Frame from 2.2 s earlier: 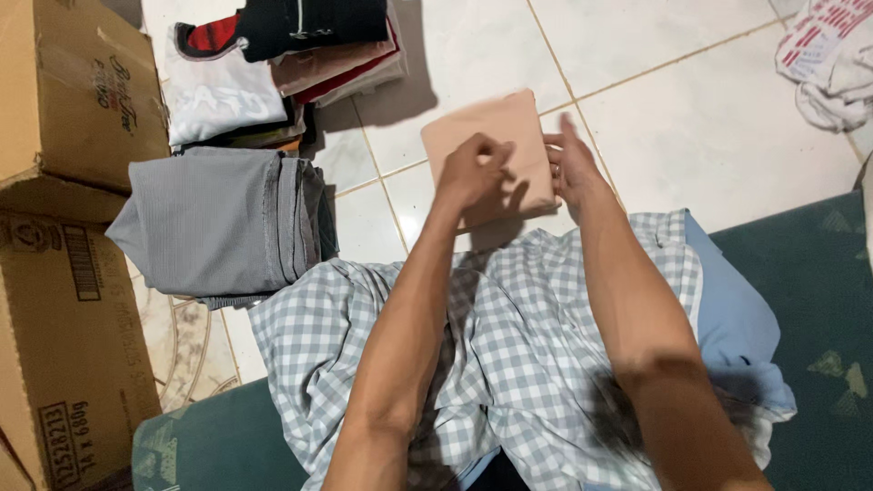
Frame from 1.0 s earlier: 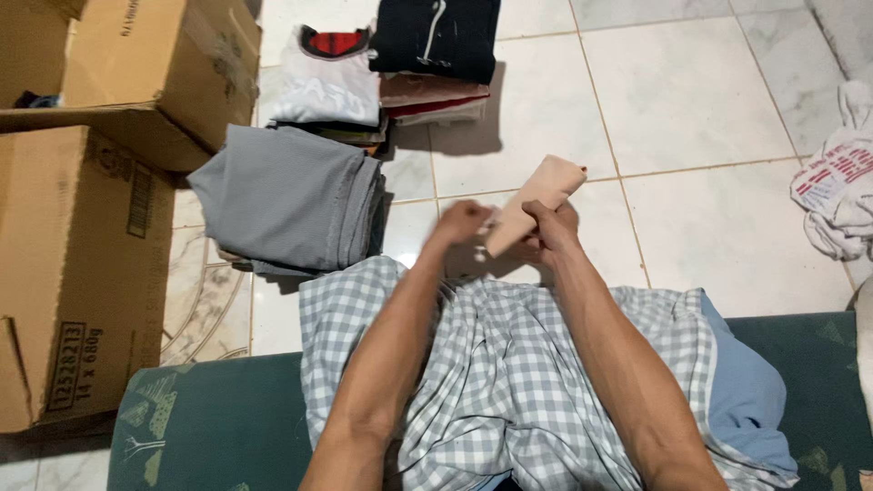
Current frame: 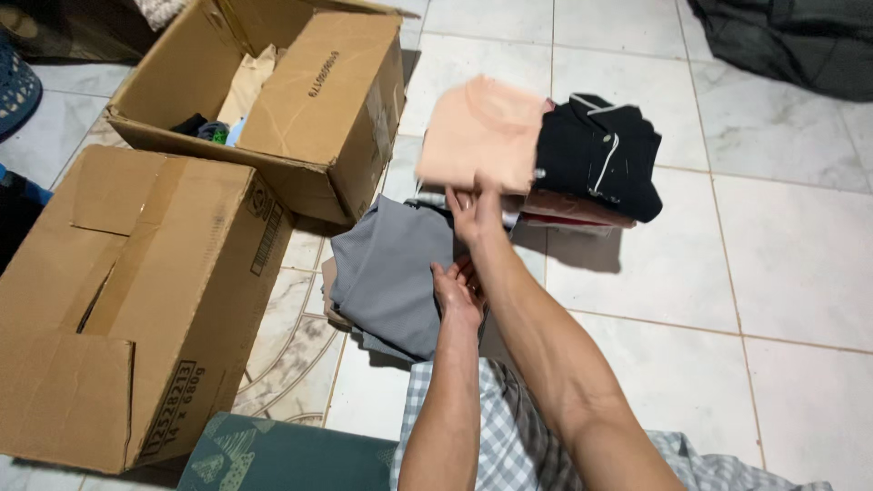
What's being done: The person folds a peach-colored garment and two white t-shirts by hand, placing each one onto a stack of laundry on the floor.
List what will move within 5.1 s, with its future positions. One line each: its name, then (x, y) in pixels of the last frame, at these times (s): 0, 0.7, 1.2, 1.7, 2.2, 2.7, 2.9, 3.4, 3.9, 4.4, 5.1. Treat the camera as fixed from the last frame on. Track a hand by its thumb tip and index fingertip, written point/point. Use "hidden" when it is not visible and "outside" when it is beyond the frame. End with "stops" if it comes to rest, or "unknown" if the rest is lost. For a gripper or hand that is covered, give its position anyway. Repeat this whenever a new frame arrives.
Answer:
peach-colored shirt: (480, 136) (502, 164) stops
plain white t-shirt: outside outside outside outside outside (814, 447) (807, 446) (741, 377) (715, 339) (791, 366) (739, 378)
white t-shirt with red print: outside outside outside outside outside (870, 409) (860, 412) (782, 317) (758, 302) outside outside
left hand: (433, 263)/(470, 256) (556, 269)/(566, 275) (691, 385)/(692, 392) (711, 365)/(713, 374) (797, 401)/(779, 385) (753, 406)/(743, 393) (747, 411)/(745, 398) (688, 311)/(697, 307) (696, 289)/(719, 283) (726, 299)/(712, 291) (614, 342)/(588, 321)
right hand: (483, 169)/(474, 166) (592, 263)/(584, 261) (845, 412)/(844, 413) outside outside (808, 443)/(796, 428) (785, 437)/(797, 411) (740, 363)/(716, 313) (749, 322)/(730, 290) (861, 381)/(847, 378) (803, 380)/(790, 373)

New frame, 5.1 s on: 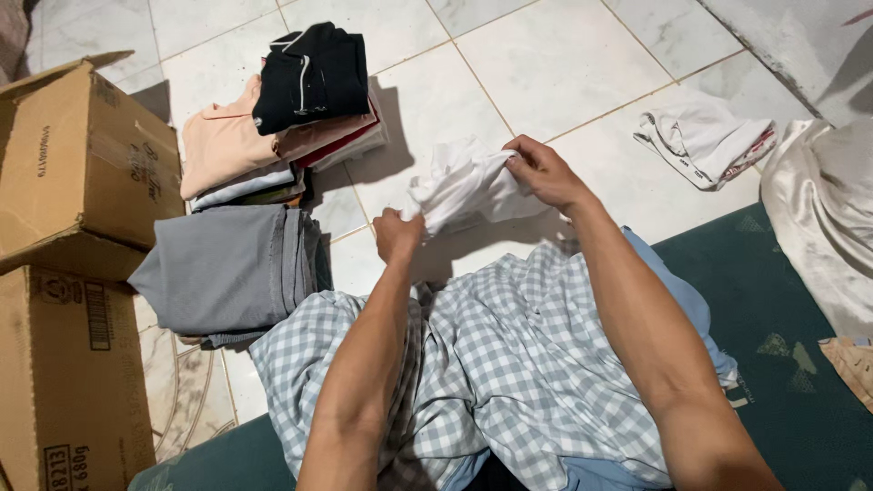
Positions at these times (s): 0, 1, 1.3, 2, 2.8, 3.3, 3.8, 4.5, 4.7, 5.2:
plain white t-shirt: (467, 185) (477, 175) (474, 154) (499, 62) (472, 160) (484, 153) (489, 151) outside outside (508, 150)
left hand: (420, 218)/(400, 215) (380, 141)/(380, 133) (373, 138)/(356, 134) (346, 19)/(375, 12) (368, 229)/(371, 238) (383, 245)/(382, 251) (327, 195)/(342, 188) outside (304, 42)/(324, 25) (391, 249)/(382, 257)
right hand: (507, 160)/(503, 161) (536, 175)/(547, 149) (567, 128)/(554, 127) (556, 144)/(553, 112) (543, 168)/(543, 168) (586, 161)/(611, 159) (651, 88)/(640, 87) outside (757, 21)/(747, 14) (659, 204)/(661, 206)

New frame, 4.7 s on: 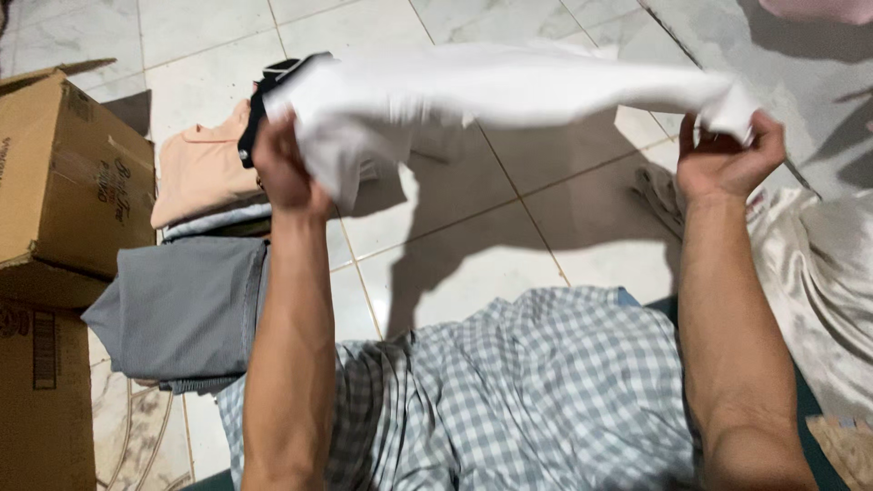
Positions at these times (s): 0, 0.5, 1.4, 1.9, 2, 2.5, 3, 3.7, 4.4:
plain white t-shirt: (505, 85) (502, 211) (488, 206) (499, 206) (498, 211) (493, 218) (502, 211) (499, 234) (488, 234)
left hand: (285, 119)/(309, 100) (373, 306)/(363, 313) (346, 238)/(337, 241) (381, 312)/(374, 303) (374, 324)/(375, 309) (360, 292)/(363, 288) (361, 261)/(351, 267) (350, 278)/(335, 277) (361, 278)/(347, 275)
right hand: (757, 117)/(746, 106) (651, 273)/(653, 274) (643, 280)/(658, 271) (656, 285)/(652, 279) (653, 290)/(647, 280) (635, 262)/(644, 253) (629, 256)/(641, 256) (633, 295)/(657, 293) (420, 217)/(431, 212)

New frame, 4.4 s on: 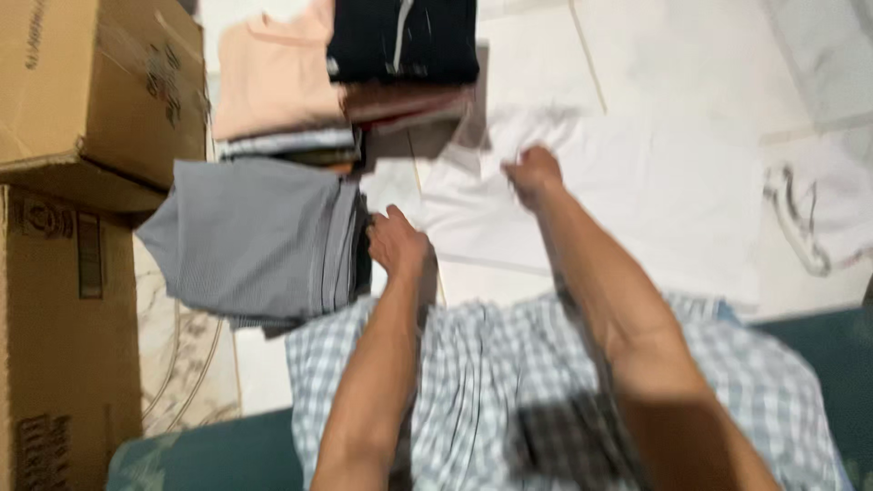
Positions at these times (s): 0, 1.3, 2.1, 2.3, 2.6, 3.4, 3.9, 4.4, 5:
plain white t-shirt: (589, 198) (594, 196) (588, 196) (598, 196) (595, 204) (596, 201) (593, 204) (597, 211) (582, 214)
left hand: (427, 229)/(411, 223) (446, 224)/(440, 231) (430, 234)/(426, 236) (443, 214)/(434, 230) (435, 212)/(424, 239) (424, 213)/(417, 200) (419, 235)/(392, 231) (415, 237)/(380, 217) (406, 202)/(392, 203)
right hand: (504, 163)/(517, 158) (523, 218)/(525, 220) (516, 212)/(506, 207) (518, 217)/(506, 213) (522, 213)/(509, 219) (524, 212)/(518, 215) (516, 241)/(520, 235) (515, 272)/(513, 268) (517, 261)/(515, 267)

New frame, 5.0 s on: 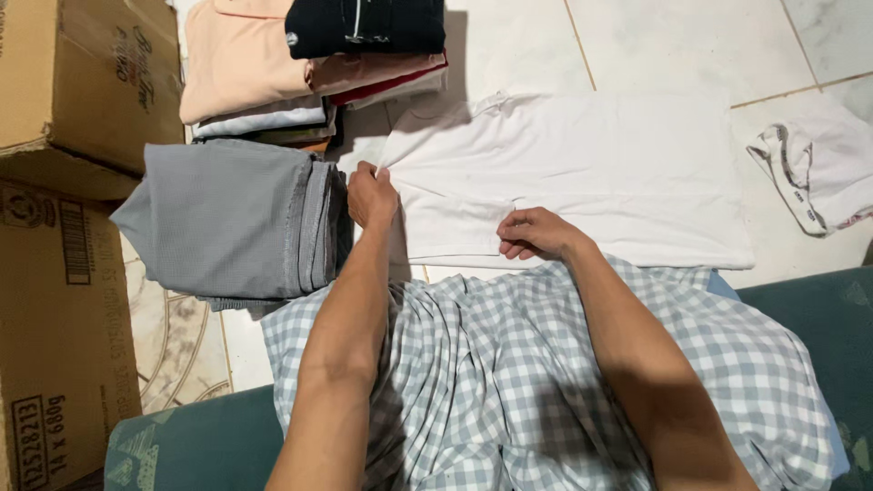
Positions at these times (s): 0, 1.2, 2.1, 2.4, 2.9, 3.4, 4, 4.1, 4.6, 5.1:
plain white t-shirt: (566, 180) (568, 198) (571, 215) (571, 217) (561, 210) (533, 212) (548, 212) (537, 223) (569, 207) (563, 204)
left hand: (388, 173)/(373, 174) (417, 136)/(403, 137) (392, 214)/(389, 215) (404, 207)/(388, 199) (390, 235)/(402, 239) (375, 186)/(362, 196) (380, 169)/(369, 172) (407, 192)/(406, 187) (435, 212)/(445, 210) (420, 182)/(414, 177)
right hand: (500, 230)/(499, 236) (700, 130)/(710, 92) (741, 233)/(743, 224) (691, 210)/(700, 194) (643, 229)/(643, 215) (709, 181)/(716, 184) (721, 188)/(740, 194) (704, 188)/(746, 173) (479, 235)/(473, 229) (492, 196)/(498, 175)

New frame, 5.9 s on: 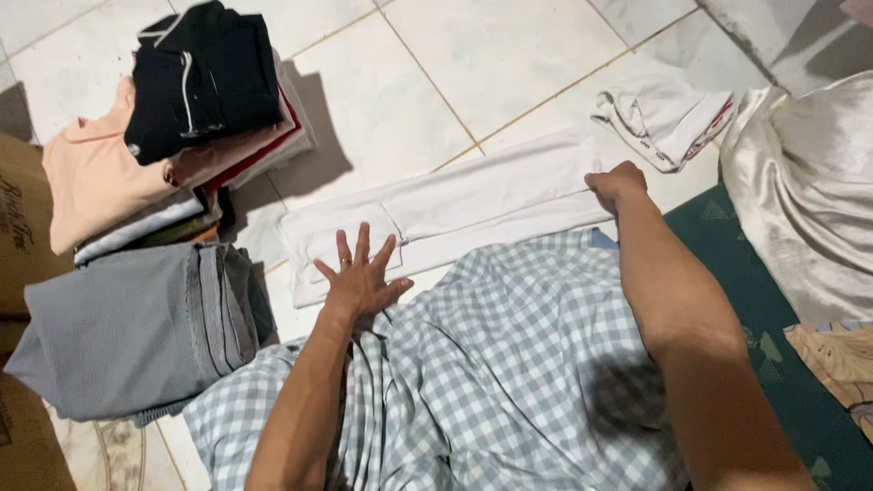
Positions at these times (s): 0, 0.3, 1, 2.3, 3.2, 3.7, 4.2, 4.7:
plain white t-shirt: (450, 211) (454, 209) (445, 205) (422, 221) (400, 217) (407, 207) (408, 216) (404, 210)
left hand: (410, 282)/(391, 237) (405, 251)/(401, 229) (405, 241)/(407, 231) (404, 198)/(424, 203) (464, 148)/(447, 138) (464, 147)/(461, 139) (431, 196)/(422, 193) (429, 205)/(427, 198)
right hand: (591, 176)/(618, 175) (595, 178)/(616, 178) (601, 180)/(618, 180) (499, 191)/(491, 174) (447, 259)/(446, 250) (446, 199)/(448, 176) (469, 208)/(473, 200) (496, 233)/(499, 223)

